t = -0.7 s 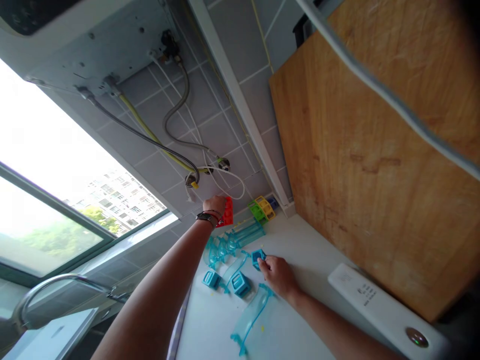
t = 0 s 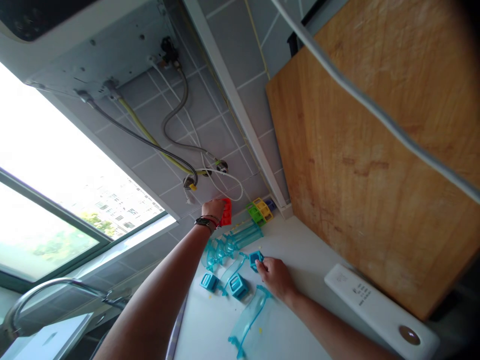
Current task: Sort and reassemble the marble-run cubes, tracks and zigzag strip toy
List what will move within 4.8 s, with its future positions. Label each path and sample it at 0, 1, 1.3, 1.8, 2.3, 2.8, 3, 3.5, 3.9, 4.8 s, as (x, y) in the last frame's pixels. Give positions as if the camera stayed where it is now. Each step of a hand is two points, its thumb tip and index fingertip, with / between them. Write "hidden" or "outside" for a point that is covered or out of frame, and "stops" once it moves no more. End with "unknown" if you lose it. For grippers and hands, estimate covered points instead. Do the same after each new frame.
orange cube: hidden outside outside outside (197, 326) (201, 276) stops
orange cube: (227, 218) (220, 339) (222, 353) (246, 267) (250, 264) (249, 266) (249, 265) (249, 267) (250, 263) (220, 348)
orange cube: (227, 209) outside outside (237, 273) (240, 271) (238, 272) (239, 271) (236, 273) (239, 268) outside
red cube: hidden outside outside outside outside (200, 298) (199, 302) (200, 335) (217, 306) (230, 294)
red cube: hidden outside outside (260, 290) (262, 286) (261, 287) (261, 287) (260, 287) (262, 286) outside
red cube: hidden outside outside (245, 294) (248, 292) (246, 294) (246, 293) (244, 296) (245, 290) outside
right hand: (258, 261)/(264, 277) outside/(222, 325) outside/(220, 348) (256, 277)/(249, 276) (260, 272)/(253, 271) (257, 273)/(251, 273) (259, 272)/(251, 273) (258, 273)/(251, 274) (258, 270)/(252, 270) outside/(223, 333)

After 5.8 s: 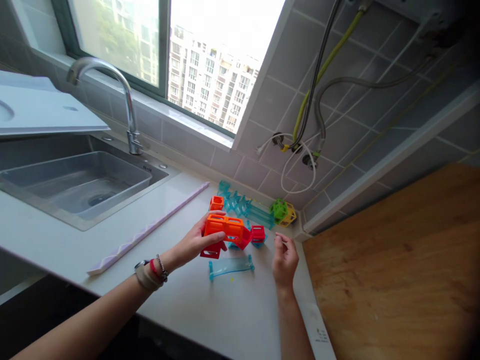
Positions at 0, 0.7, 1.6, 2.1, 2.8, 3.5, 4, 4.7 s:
blue cube: (257, 243) (264, 234) (258, 247) (258, 247) (251, 243) (245, 245) stops
orange cube: (234, 229) (240, 236) (240, 245) (237, 232) (237, 233) (269, 236) (251, 239) (263, 248)
orange cube: (215, 226) (222, 230) (226, 235) (222, 222) (223, 225) (225, 224) (224, 224) (223, 228)
red cube: (211, 249) (221, 248) (224, 253) (221, 241) stops
left hand: (226, 234)/(226, 217) (236, 239)/(236, 228) (238, 242)/(235, 236) (234, 226)/(234, 225) (233, 228)/(234, 226) (234, 226)/(233, 224) (235, 227)/(230, 215) (235, 229)/(230, 217)
right hand: (279, 239)/(276, 237) (267, 244)/(267, 233) (260, 243)/(268, 232) (265, 242)/(268, 232) (251, 248)/(264, 229) (270, 239)/(273, 230) (254, 244)/(258, 232) (268, 240)/(269, 240)

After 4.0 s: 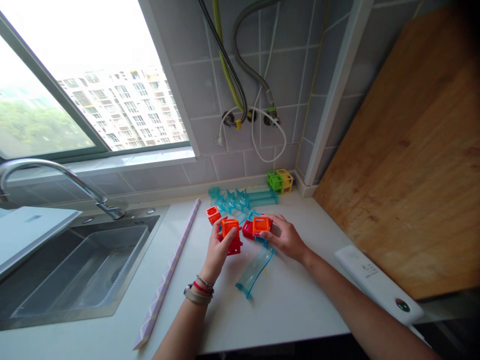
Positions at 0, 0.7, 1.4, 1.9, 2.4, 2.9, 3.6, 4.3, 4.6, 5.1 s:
orange cube: (261, 226) (278, 225) stops
orange cube: (230, 229) (232, 232) (254, 239) (276, 229) (270, 228) (263, 226) stops
red cube: (233, 246) (235, 246) (244, 253) (243, 240) (245, 237) (250, 244) (254, 241) stops
green cube: (275, 181) (275, 181) (275, 181) (275, 181) (275, 181) (275, 181) (275, 181) (275, 183) (280, 180) (291, 166)
left hand: (236, 229)/(228, 219) (239, 229)/(231, 220) (253, 248)/(251, 227) (254, 249)/(246, 225) (244, 247)/(247, 226) (240, 245)/(243, 231) (222, 234)/(226, 231) (229, 238)/(236, 235) (229, 238)/(236, 235) (235, 233)/(237, 230)
right hand: (263, 232)/(262, 217) (277, 217)/(279, 215) (258, 248)/(253, 223) (275, 235)/(264, 217) (273, 234)/(263, 219) (273, 225)/(267, 212) (286, 209)/(281, 206) (279, 190)/(277, 186) (285, 185)/(289, 181) (308, 176)/(307, 181)

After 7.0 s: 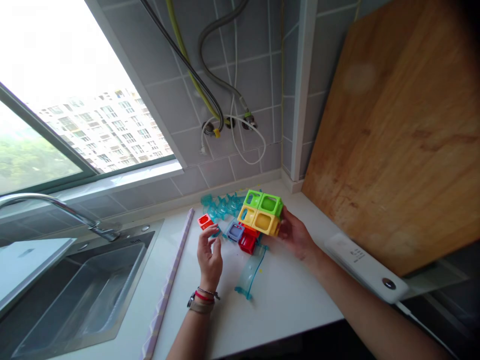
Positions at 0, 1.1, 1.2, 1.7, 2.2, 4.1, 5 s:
green cube: (270, 204) (275, 209) (272, 207) (277, 210) (271, 214) stops
green cube: hidden (222, 239) (213, 235) (211, 232) (214, 231) (237, 238) (206, 221)
green cube: (253, 199) (210, 235) (203, 234) (202, 231) (204, 230) (218, 237) (192, 229)
yellow cube: hidden (246, 250) (239, 246) (237, 242) (241, 241) (258, 255) (269, 245)
pair of yellow cubes: (257, 219) (223, 263) (216, 258) (214, 254) (217, 253) (226, 259) (208, 241)
left hand: (219, 240)/(218, 232) (203, 245)/(227, 234) (196, 243)/(222, 228) (195, 238)/(217, 224) (199, 238)/(219, 225) (213, 249)/(218, 230) (187, 239)/(201, 225)
right hand: (281, 208)/(275, 210) (279, 212)/(280, 222) (278, 212)/(278, 221) (273, 217)/(271, 217) (268, 224)/(271, 233) (256, 262)/(254, 254) (295, 210)/(282, 209)

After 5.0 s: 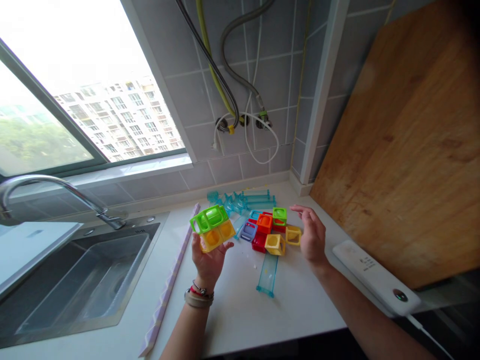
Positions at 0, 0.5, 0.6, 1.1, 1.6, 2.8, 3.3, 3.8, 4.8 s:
green cube: (215, 216) (272, 245) (272, 244) (301, 208) (294, 226) stops
green cube: (201, 222) (250, 247) (250, 246) (214, 226) (222, 228) (281, 223) (282, 225) (276, 231) (287, 223)
green cube: (244, 224) (248, 227) (248, 226) (220, 216) (225, 217) (266, 217) (266, 220) (260, 228) (217, 225)
pair of yellow cubes: (217, 236) (241, 258) (241, 256) (223, 241) (226, 244) (221, 240) (223, 243) (230, 274) (213, 251)
left hand: (196, 232)/(211, 219) (249, 263)/(241, 232) (251, 263)/(244, 233) (213, 235)/(214, 220) (221, 236)/(221, 223) (225, 232)/(227, 227) (210, 233)/(228, 232) (215, 247)/(247, 233) (193, 233)/(215, 233)
right hand: (308, 212)/(294, 209) (266, 261)/(261, 237) (265, 259)/(263, 241) (300, 207)/(306, 197) (310, 207)/(307, 200) (284, 224)/(280, 217) (284, 224)/(279, 217) (280, 226)/(274, 224) (291, 218)/(286, 218)

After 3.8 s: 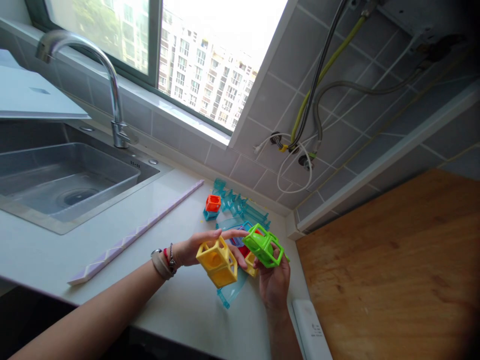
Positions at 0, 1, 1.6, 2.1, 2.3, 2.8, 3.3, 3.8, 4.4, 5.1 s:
green cube: (269, 252) (283, 252) (275, 252) (257, 256) (244, 257) (226, 263) (224, 261) (231, 260) stops
green cube: (257, 240) (229, 212) (227, 208) (228, 209) (228, 208) (227, 209) (229, 210) (229, 210) (231, 211) (235, 216)
pair of yellow cubes: (217, 262) (211, 231) (211, 228) (212, 228) (212, 228) (212, 227) (213, 230) (213, 229) (214, 230) (219, 234)
left hand: (223, 231)/(249, 238) (204, 204)/(222, 218) (201, 203)/(226, 215) (202, 204)/(226, 214) (203, 204)/(225, 214) (203, 204)/(225, 214) (205, 204)/(228, 216) (205, 203)/(230, 216) (207, 203)/(231, 216) (212, 207)/(232, 220)
right hand: (277, 251)/(269, 245) (290, 251)/(283, 248) (282, 253)/(277, 250) (266, 257)/(266, 250) (248, 261)/(248, 254) (228, 268)/(225, 257) (227, 268)/(223, 257) (230, 268)/(225, 257) (237, 266)/(231, 259) (237, 266)/(233, 262)

